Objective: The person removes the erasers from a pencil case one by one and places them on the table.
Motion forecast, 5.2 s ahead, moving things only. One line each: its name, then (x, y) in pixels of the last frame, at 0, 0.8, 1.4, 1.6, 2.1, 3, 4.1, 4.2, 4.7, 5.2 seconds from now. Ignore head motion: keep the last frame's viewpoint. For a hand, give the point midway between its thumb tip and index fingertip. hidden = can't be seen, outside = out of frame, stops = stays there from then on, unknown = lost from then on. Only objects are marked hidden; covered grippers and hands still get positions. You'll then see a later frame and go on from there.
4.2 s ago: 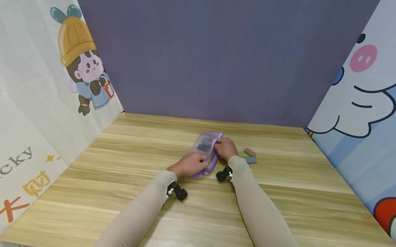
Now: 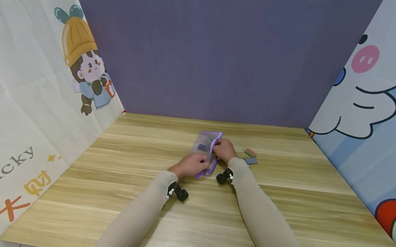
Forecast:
right hand: (216, 150) (216, 149) (216, 149) (216, 149) (216, 149) (217, 148) (220, 149) (220, 149) (221, 148) (223, 147)

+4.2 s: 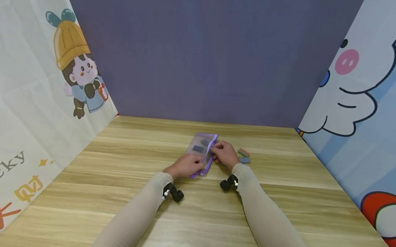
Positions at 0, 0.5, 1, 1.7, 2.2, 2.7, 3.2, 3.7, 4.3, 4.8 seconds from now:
gray-green eraser: hidden hidden (214, 148) (216, 146) (216, 145) (218, 145) (220, 145) (224, 145) (229, 145) (230, 147)
right hand: (213, 149) (215, 149) (217, 147) (222, 145) (223, 144) (225, 144) (226, 146) (229, 147) (233, 148) (235, 148)

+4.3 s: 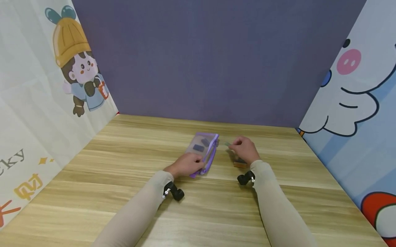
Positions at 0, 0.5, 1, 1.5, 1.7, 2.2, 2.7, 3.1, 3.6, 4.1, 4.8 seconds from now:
gray-green eraser: (229, 145) (231, 147) (232, 148) (234, 149) (234, 151) stops
right hand: (234, 147) (235, 148) (237, 150) (238, 150) (239, 151) (239, 151) (239, 151) (239, 152) (240, 151) (241, 150) (239, 146)

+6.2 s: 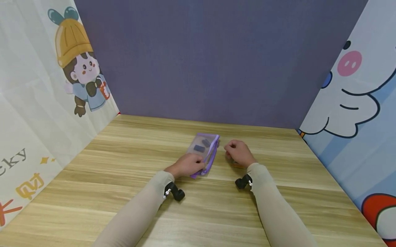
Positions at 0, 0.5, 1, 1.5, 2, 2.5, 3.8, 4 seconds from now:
right hand: (228, 149) (224, 152) (222, 152) (221, 155) (218, 155) (216, 153) (211, 149) (210, 150)

